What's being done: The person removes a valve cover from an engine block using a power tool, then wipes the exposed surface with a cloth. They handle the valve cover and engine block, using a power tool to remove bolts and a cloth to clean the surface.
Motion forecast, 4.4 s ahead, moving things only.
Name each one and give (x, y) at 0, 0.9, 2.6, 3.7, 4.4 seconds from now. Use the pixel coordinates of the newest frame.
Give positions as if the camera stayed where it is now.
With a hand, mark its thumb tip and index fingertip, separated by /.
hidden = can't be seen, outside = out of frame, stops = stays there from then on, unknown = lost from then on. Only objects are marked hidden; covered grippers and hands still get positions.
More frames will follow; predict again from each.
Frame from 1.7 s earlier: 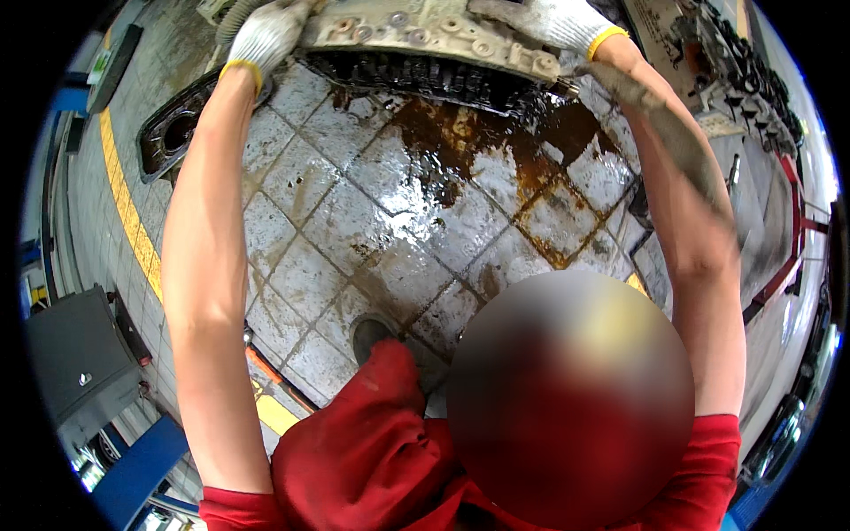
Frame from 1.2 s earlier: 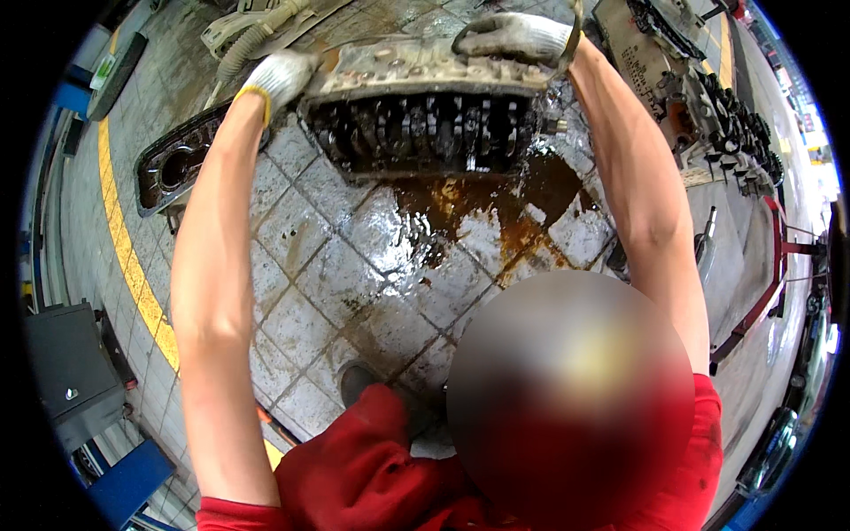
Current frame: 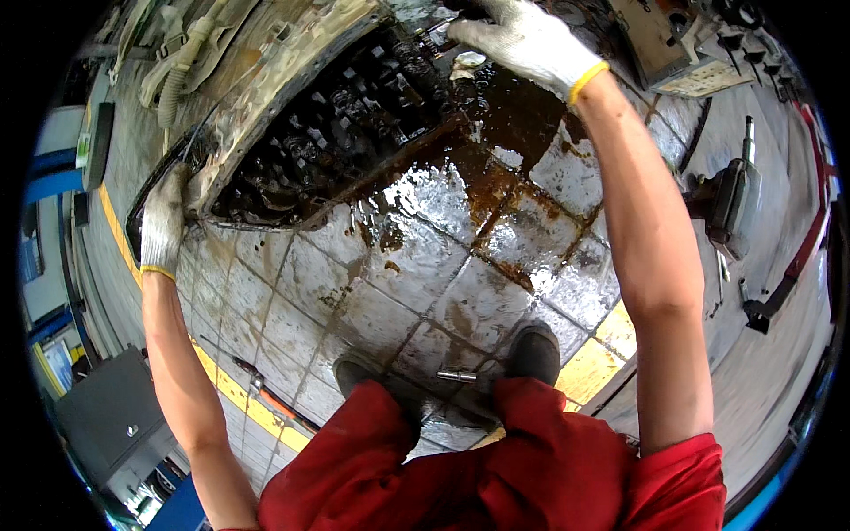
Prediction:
engine block with crankshaft: (319, 126) (330, 125) (315, 100) (321, 114) (342, 107)
left hand: (179, 170)/(188, 163) (188, 165)/(195, 154) (163, 133)/(172, 131) (169, 136)/(175, 133) (185, 130)/(190, 132)
right hand: (466, 26)/outside (473, 71)/(482, 56) (470, 65)/(481, 52) (476, 66)/(485, 46) (487, 23)/outside

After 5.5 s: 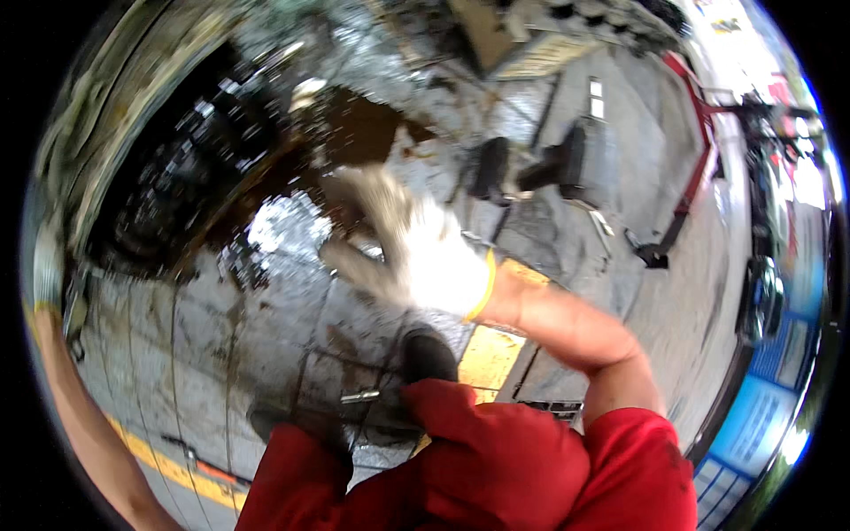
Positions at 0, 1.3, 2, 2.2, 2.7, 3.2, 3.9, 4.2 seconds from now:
cordless impact wrench: (568, 165) (356, 264) (296, 224) (290, 226) (292, 234) (306, 267) (300, 256) (299, 254)
left hand: (64, 193)/(64, 184) (274, 211)/(311, 194) (216, 140)/(272, 156) (213, 142)/(263, 155) (211, 146)/(261, 158) (208, 162)/(275, 176) (250, 167)/(289, 188) (240, 169)/(282, 184)
right hand: (344, 233)/(353, 169) (319, 296)/(319, 252) (270, 255)/(280, 213) (262, 264)/(270, 222) (266, 270)/(267, 230) (273, 286)/(281, 244) (270, 273)/(287, 234) (273, 283)/(287, 244)

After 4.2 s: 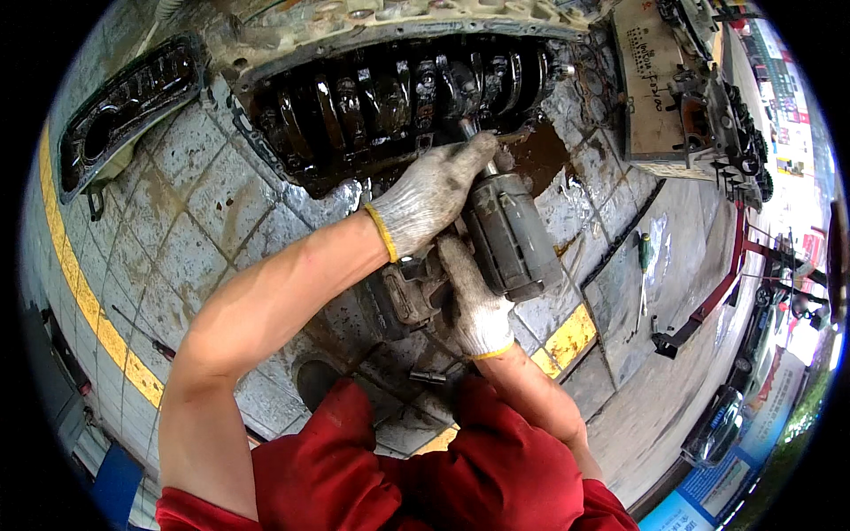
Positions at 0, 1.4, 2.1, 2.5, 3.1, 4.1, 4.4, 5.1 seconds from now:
cordless impact wrench: (502, 239) (507, 245) (646, 311) (669, 308) (682, 286) (694, 264) (693, 267) (682, 237)
curved metal bearing cap: (460, 90) (460, 90) (461, 95) (454, 102) (488, 268) (322, 286) (384, 279) (430, 336)
left hand: (499, 141)/(505, 171) (488, 135)/(494, 168) (462, 83)/(451, 100) (462, 90)/(431, 102) (501, 315)/(462, 234) (348, 327)/(287, 255) (402, 329)/(354, 238) (448, 370)/(413, 258)
right hand: (441, 250)/(460, 219) (439, 250)/(457, 221) (592, 294)/(591, 262) (628, 296)/(620, 270) (666, 267)/(659, 261) (688, 243)/(691, 243) (686, 250)/(688, 242) (670, 215)/(661, 217)

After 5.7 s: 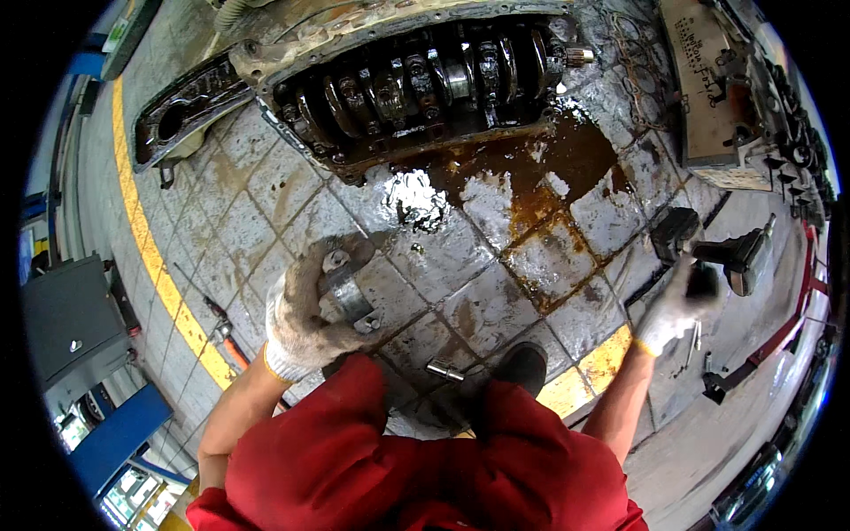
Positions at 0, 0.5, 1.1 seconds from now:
curved metal bearing cap: (349, 295) (325, 291) (313, 285)
left hand: (383, 332)/(333, 229) (355, 326)/(317, 242) (337, 321)/(299, 241)
right hand: (686, 254)/(707, 263) (477, 121)/(472, 65) (473, 106)/(454, 57)

